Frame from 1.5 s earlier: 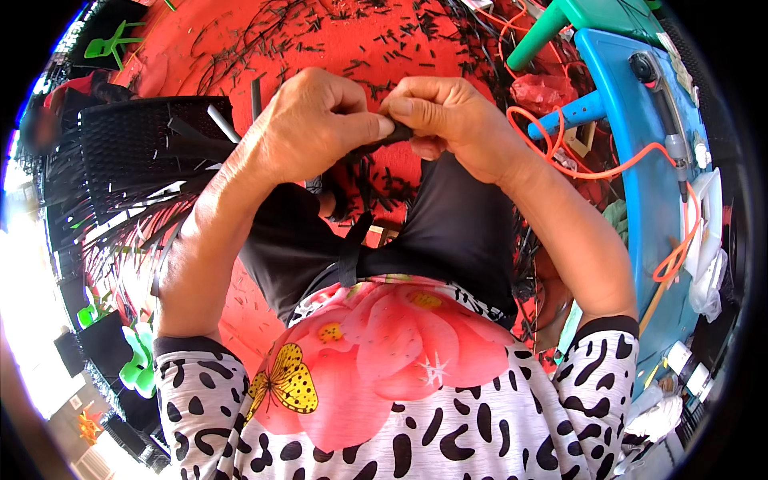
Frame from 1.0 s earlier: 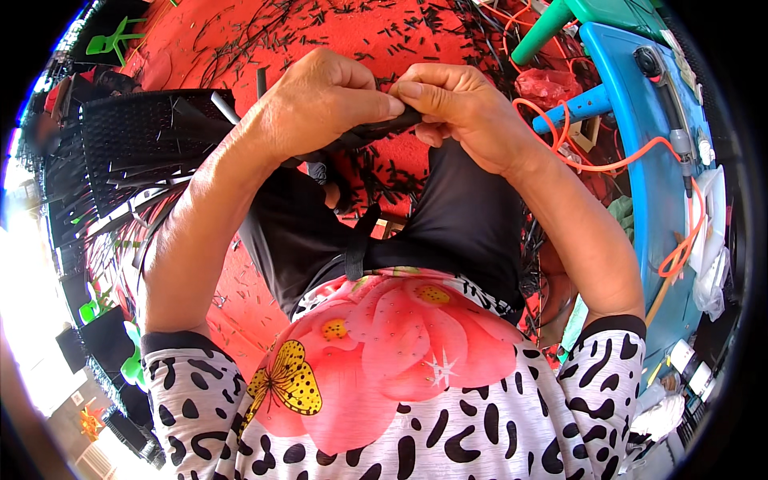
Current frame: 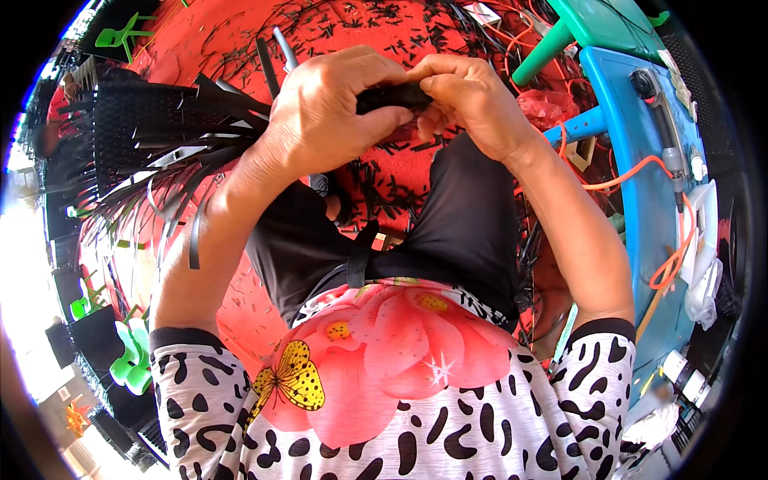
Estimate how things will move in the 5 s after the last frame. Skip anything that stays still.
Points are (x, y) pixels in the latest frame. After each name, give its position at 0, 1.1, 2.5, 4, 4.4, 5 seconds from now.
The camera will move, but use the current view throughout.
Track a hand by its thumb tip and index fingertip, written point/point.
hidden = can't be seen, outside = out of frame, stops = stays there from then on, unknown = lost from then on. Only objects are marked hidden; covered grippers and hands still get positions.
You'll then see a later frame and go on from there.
black woven rattan furniture frame with loose strip ends: (216, 132) (223, 117) (214, 122) (206, 112) (201, 141) (213, 168)
left hand: (385, 110)/(399, 79) (385, 86)/(377, 62) (368, 55)/(362, 28) (366, 44)/(361, 23) (372, 92)/(370, 70) (377, 145)/(378, 115)
right hand: (424, 79)/(400, 91) (450, 54)/(412, 66) (394, 21)/(373, 42) (388, 67)/(393, 59) (379, 107)/(374, 93) (453, 110)/(432, 100)

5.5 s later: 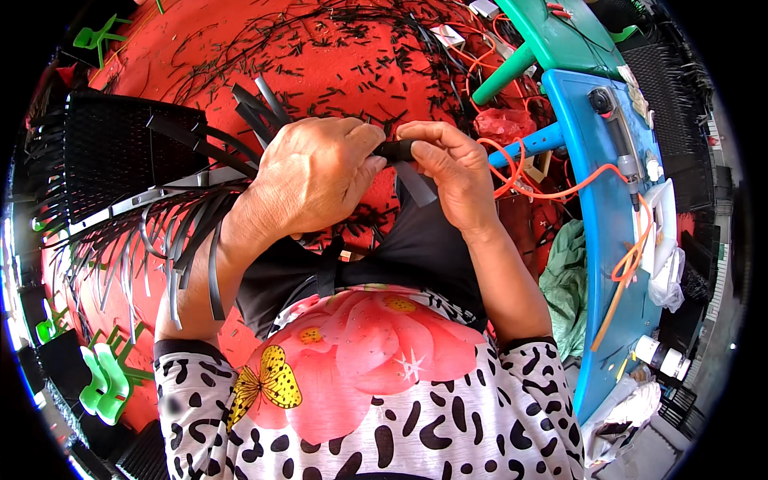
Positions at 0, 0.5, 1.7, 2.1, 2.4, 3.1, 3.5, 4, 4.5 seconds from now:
black woven rattan furniture frame with loose strip ends: (210, 178) (210, 181) (202, 179) (193, 178) (193, 173) (219, 121) (212, 124) (187, 153) (179, 171)
left hand: (368, 162)/(374, 139) (371, 172)/(377, 145) (371, 158)/(364, 137) (371, 144)/(371, 125) (377, 130)/(367, 119) (380, 62)/(373, 45) (377, 67)/(369, 47) (357, 89)/(367, 69) (337, 127)/(339, 121)
right hand: (415, 147)/(404, 135) (417, 152)/(405, 141) (400, 157)/(394, 129) (423, 129)/(403, 134) (431, 80)/(405, 102) (443, 36)/(438, 27) (414, 44)/(414, 28) (410, 42)/(392, 66) (426, 60)/(408, 81)

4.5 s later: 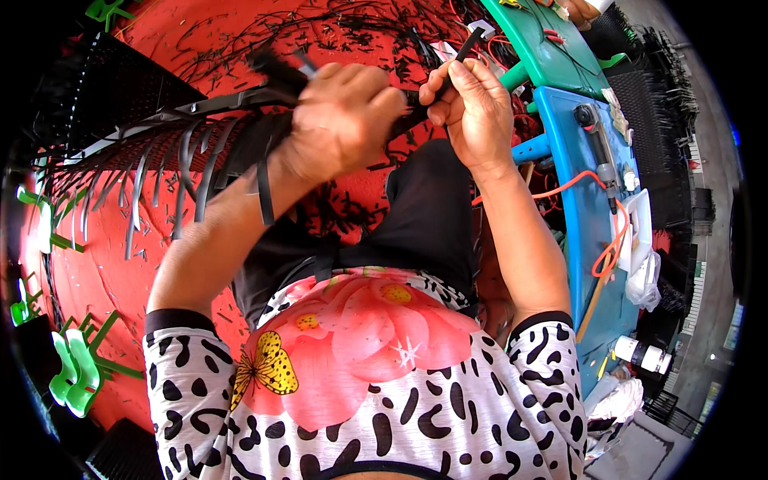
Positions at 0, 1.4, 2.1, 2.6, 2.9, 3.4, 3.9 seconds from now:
black woven rattan furniture frame with loose strip ends: (222, 118) (220, 147) (226, 149) (237, 137) (240, 125) (245, 119) (246, 122)
left hand: (377, 103)/(384, 97) (410, 137)/(398, 127) (404, 149)/(404, 128) (400, 142)/(406, 119) (392, 133)/(402, 111) (399, 131)/(398, 115) (403, 134)/(404, 115)
right hand: (457, 61)/(442, 75) (461, 92)/(459, 125) (413, 56)/(417, 78) (385, 90)/(397, 105) (376, 91)/(387, 106) (429, 62)/(434, 79) (408, 214)/(418, 198)

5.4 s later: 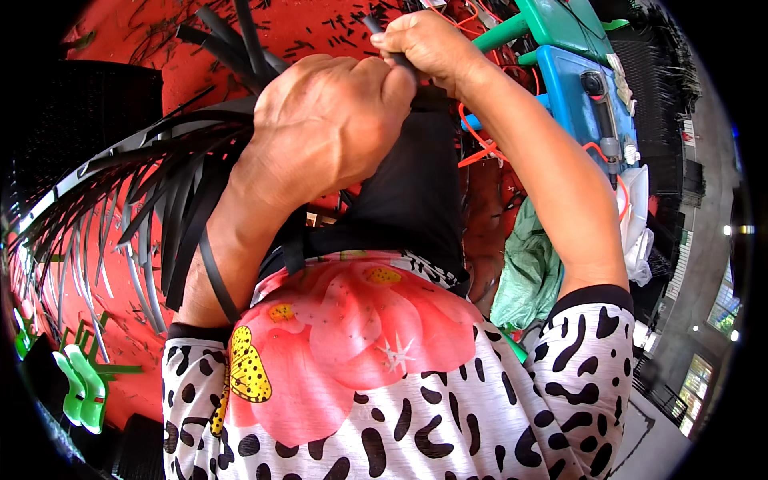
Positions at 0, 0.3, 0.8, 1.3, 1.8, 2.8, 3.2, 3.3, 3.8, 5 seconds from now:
black woven rattan furniture frame with loose strip ends: (174, 132) (180, 99) (172, 87) (174, 90) (176, 95) (222, 85) (209, 75) (208, 72) (222, 72) (290, 31)
left hand: (383, 107)/(391, 84) (381, 71)/(410, 48) (371, 49)/(399, 27) (376, 54)/(395, 31) (382, 62)/(401, 37) (377, 107)/(402, 78) (372, 106)/(404, 74) (371, 108)/(403, 75) (371, 110)/(407, 76) (364, 112)/(391, 77)
right hand: (372, 39)/(383, 58) (356, 30)/(365, 45) (363, 1)/(367, 21) (420, 37)/(420, 25) (427, 49)/(417, 36) (429, 96)/(399, 98) (466, 95)/(418, 74) (456, 105)/(419, 78) (432, 88)/(391, 90) (435, 77)/(382, 87)

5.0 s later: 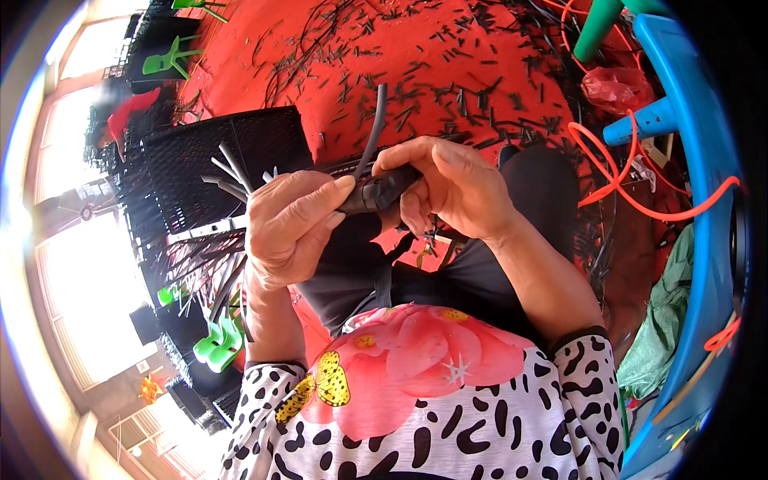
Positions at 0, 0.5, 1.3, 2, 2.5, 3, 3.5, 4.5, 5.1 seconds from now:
black woven rattan furniture frame with loose strip ends: (234, 198) (204, 172) (206, 206) (230, 222) (235, 223) (237, 223) (236, 227) (240, 241) (241, 253)
left hand: (344, 213)/(349, 178) (324, 148)/(334, 112) (346, 157)/(352, 122) (357, 187)/(364, 157) (359, 193)/(367, 162) (360, 198)/(365, 168) (358, 203)/(366, 171) (355, 232)/(366, 223) (355, 253)/(358, 248)
right hand: (437, 137)/(383, 165) (439, 126)/(425, 105) (443, 110)/(420, 77) (387, 159)/(397, 150) (406, 145)/(407, 151) (402, 155)/(403, 159) (380, 181)/(397, 178) (419, 193)/(403, 178) (415, 215)/(405, 202)

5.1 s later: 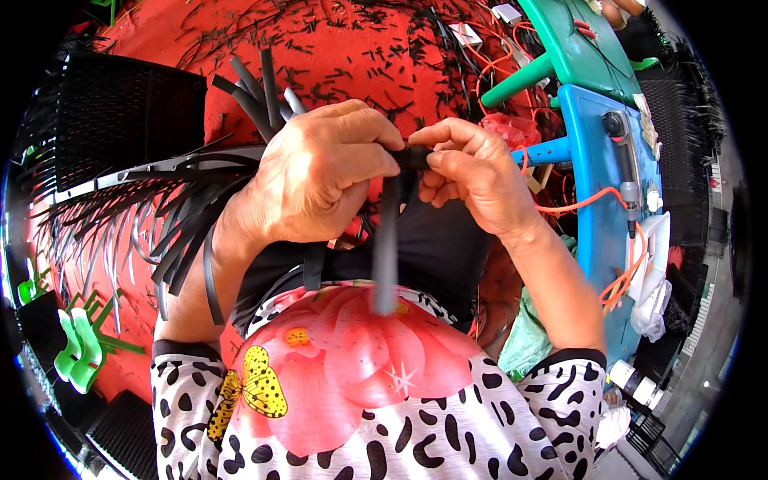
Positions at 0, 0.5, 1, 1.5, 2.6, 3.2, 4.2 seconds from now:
black woven rattan furniture frame with loose strip ends: (198, 166) (211, 163) (208, 161) (197, 157) (193, 150) (202, 160) (196, 174)
left hand: (362, 179)/(382, 168) (377, 164)/(402, 155) (374, 190)/(391, 173) (370, 167)/(390, 151) (353, 165)/(371, 136) (379, 150)/(390, 126) (399, 151)/(391, 142)
right hand: (431, 152)/(412, 146) (426, 161)/(413, 154) (429, 147)/(412, 138) (436, 131)/(421, 118) (419, 137)/(426, 108) (429, 138)/(417, 127) (434, 161)/(424, 153)

